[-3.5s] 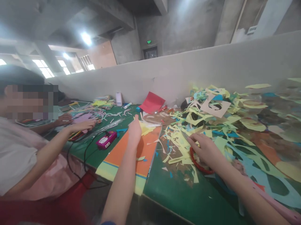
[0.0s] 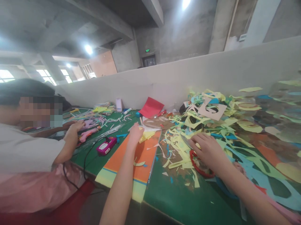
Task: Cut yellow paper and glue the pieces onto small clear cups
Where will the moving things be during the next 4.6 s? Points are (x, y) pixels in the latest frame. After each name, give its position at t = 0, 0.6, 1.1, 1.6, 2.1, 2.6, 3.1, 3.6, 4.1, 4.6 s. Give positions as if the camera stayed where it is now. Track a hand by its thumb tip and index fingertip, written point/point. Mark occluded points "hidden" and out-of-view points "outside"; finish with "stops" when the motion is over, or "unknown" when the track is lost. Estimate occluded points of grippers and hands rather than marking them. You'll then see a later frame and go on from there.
left hand: (143, 129)/(140, 126) (177, 136)/(177, 138) (205, 152)/(203, 146) (196, 137)/(195, 144) (183, 134)/(181, 140) (179, 129)/(179, 128) (200, 142)/(200, 139) (199, 142)/(202, 139) (199, 142)/(200, 143) (195, 142)/(197, 143)
right hand: (190, 141)/(192, 145) (206, 129)/(206, 130) (205, 125)/(201, 129) (204, 126)/(200, 130) (208, 131)/(207, 130) (208, 128)/(208, 129) (203, 127)/(199, 132) (200, 127)/(198, 134) (200, 127)/(197, 135) (206, 128)/(203, 130)

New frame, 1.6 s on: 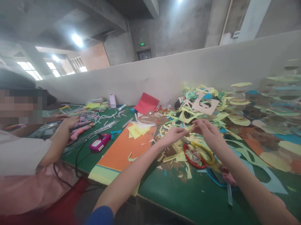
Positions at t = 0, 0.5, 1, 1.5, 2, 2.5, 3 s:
left hand: (189, 132)/(189, 138) (177, 129)/(175, 135) (173, 125)/(174, 123) (193, 136)/(193, 133) (191, 136)/(194, 134) (192, 136)/(192, 137) (188, 136)/(190, 137)
right hand: (196, 121)/(193, 125) (201, 125)/(200, 124) (201, 122)/(200, 124) (196, 122)/(192, 127) (193, 122)/(191, 128) (193, 122)/(190, 129) (198, 122)/(195, 125)

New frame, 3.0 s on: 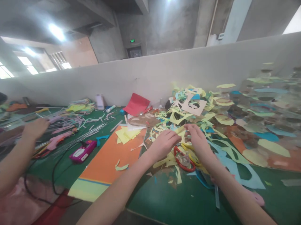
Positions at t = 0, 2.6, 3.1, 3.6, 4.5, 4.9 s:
small clear cup: hidden hidden hidden (178, 140) (144, 131) (134, 128)
small clear cup: hidden hidden hidden (181, 135) (157, 136) (167, 140)
small clear cup: hidden hidden hidden (188, 139) (162, 137) (171, 142)
left hand: (178, 140)/(180, 141) (155, 132)/(154, 129) (152, 131)/(151, 128) (157, 127)/(163, 124) (146, 126)/(146, 125) (154, 130)/(154, 124)
right hand: (187, 125)/(185, 128) outside unknown

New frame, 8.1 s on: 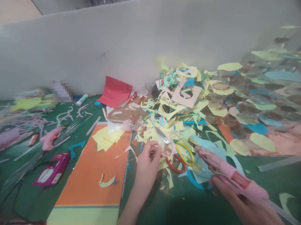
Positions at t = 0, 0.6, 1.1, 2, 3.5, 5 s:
small clear cup: (166, 149) (168, 150) (169, 150) (173, 156) (173, 159) (174, 165)
pink hot glue gun: (230, 175) (218, 179) (218, 179) hidden (206, 170) hidden
left hand: (161, 146)/(159, 148) (165, 147)/(163, 150) (166, 147)/(164, 150) (169, 151)/(170, 154) (170, 155)/(170, 154) (160, 159)/(166, 154)
right hand: (210, 176)/(206, 163) (208, 187)/(200, 176) (213, 185)/(199, 173) unknown

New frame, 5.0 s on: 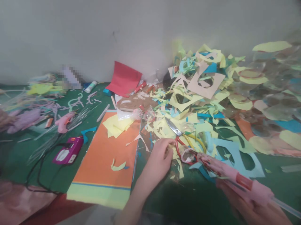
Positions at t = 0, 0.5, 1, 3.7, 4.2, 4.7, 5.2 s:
yellow paper piece: (117, 125) (117, 125) (117, 125) (117, 125) (117, 125) (112, 128) (145, 113)
small clear cup: (186, 156) (186, 151) (182, 143) (136, 140) (100, 150) (77, 162) (122, 147)
pink hot glue gun: hidden hidden (231, 169) hidden (255, 165) stops
left hand: (171, 149)/(178, 145) (189, 157)/(188, 147) (184, 149)/(183, 139) (140, 142)/(135, 137) (105, 150)/(100, 145) (84, 161)/(78, 158) (124, 150)/(118, 143)

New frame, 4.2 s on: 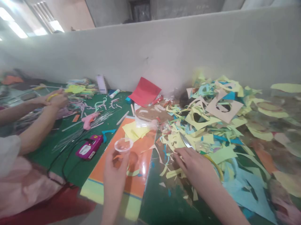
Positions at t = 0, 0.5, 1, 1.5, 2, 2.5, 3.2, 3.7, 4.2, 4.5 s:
yellow paper piece: (135, 131) (131, 132) (169, 124) (168, 143) (175, 148) (178, 151) (193, 165) (181, 159) (196, 171) (193, 175)
small clear cup: (122, 150) (105, 156) (142, 151) (162, 151) (165, 152) (169, 157) (179, 167) (171, 165) (183, 173) (181, 176)
left hand: (128, 150)/(121, 146) (111, 157)/(104, 153) (144, 154)/(138, 147) (163, 154)/(161, 144) (166, 157)/(163, 145) (170, 160)/(170, 146) (182, 169)/(181, 156) (181, 165)/(174, 152) (185, 170)/(187, 157) (196, 175)/(189, 157)
right hand: (178, 154)/(175, 154) (137, 131)/(135, 134) (177, 131)/(171, 123) (174, 163)/(167, 145) (179, 163)/(174, 141) (182, 164)/(180, 140) (189, 194)/(194, 159) (182, 185)/(190, 157) (188, 190)/(189, 161) (189, 189)/(190, 163)

